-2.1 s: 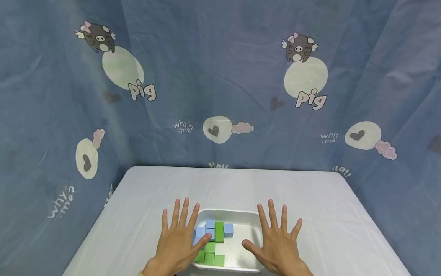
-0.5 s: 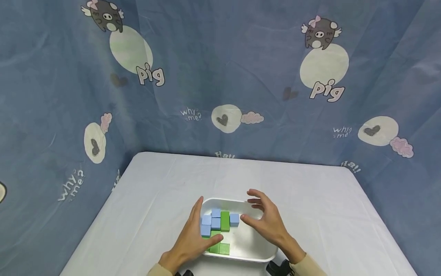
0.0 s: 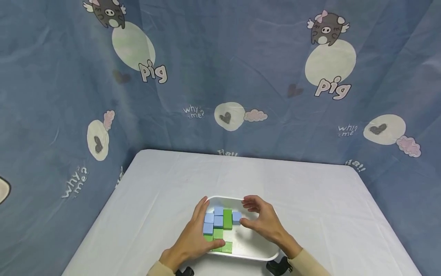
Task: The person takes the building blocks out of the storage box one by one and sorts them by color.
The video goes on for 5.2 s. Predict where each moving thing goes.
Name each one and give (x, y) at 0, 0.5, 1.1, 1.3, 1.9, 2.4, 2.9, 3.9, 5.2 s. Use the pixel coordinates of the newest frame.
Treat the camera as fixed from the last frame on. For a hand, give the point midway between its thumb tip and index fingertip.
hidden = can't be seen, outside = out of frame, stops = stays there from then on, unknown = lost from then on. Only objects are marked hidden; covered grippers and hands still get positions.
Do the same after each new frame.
light blue cube: (237, 218) (237, 218) (238, 218) (238, 219) (244, 218) (257, 207) (271, 193) (277, 189) (271, 193)
right hand: (235, 209) (231, 215) (231, 219) (232, 220) (238, 219) (249, 208) (263, 193) (270, 189) (270, 188)

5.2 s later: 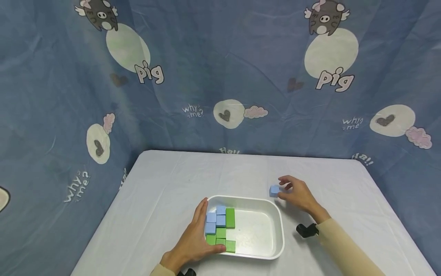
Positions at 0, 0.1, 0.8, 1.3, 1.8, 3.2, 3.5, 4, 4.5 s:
right hand: (272, 186) (271, 185) (267, 180) (257, 182) (245, 186) (220, 199) (218, 202) (213, 207) (212, 209)

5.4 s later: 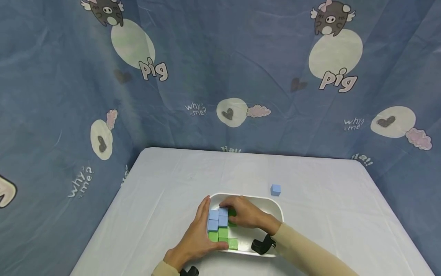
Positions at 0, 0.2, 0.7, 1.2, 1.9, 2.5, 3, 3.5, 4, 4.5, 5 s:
light blue cube: (223, 212) (223, 212) (223, 211) (224, 209) (227, 204) (239, 190) (255, 182) (267, 179) (279, 175) (287, 177) (292, 181)
right hand: (217, 210) (217, 210) (217, 210) (219, 210) (222, 204) (233, 190) (249, 183) (261, 179) (273, 176) (281, 177) (286, 181)

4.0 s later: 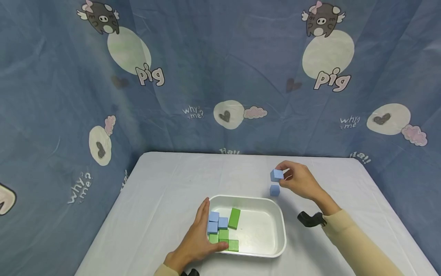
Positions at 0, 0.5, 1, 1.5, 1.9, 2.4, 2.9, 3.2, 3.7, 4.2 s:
light blue cube: (276, 176) (284, 176) (289, 181) (291, 185) (289, 187) (287, 190) (286, 190) stops
right hand: (271, 176) (279, 177) (283, 181) (285, 185) (283, 188) (281, 190) (280, 190) (279, 190) (279, 186) (273, 177)

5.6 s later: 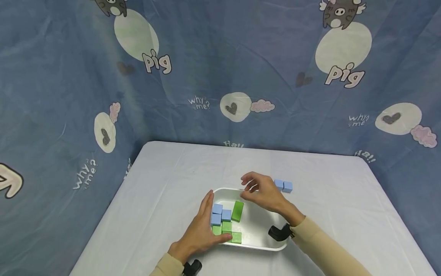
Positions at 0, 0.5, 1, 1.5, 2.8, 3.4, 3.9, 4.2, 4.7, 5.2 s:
light blue cube: (226, 215) (226, 215) (226, 215) (226, 215) (228, 211) (233, 199) (245, 187) (253, 180) (265, 174) (277, 171)
right hand: (234, 187) (226, 195) (220, 202) (218, 208) (221, 213) (226, 200) (237, 189) (245, 181) (257, 175) (269, 172)

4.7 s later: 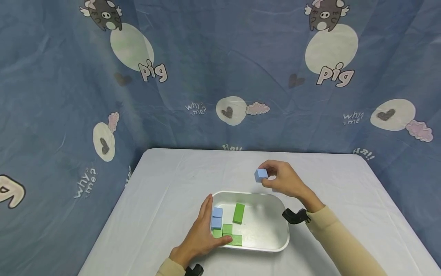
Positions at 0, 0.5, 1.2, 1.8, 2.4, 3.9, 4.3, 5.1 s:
light blue cube: (261, 175) (273, 171) (288, 171) (300, 175) (303, 182) (297, 187) stops
right hand: (254, 176) (266, 173) (279, 172) (290, 175) (294, 182) (289, 188) (288, 189) (291, 177)

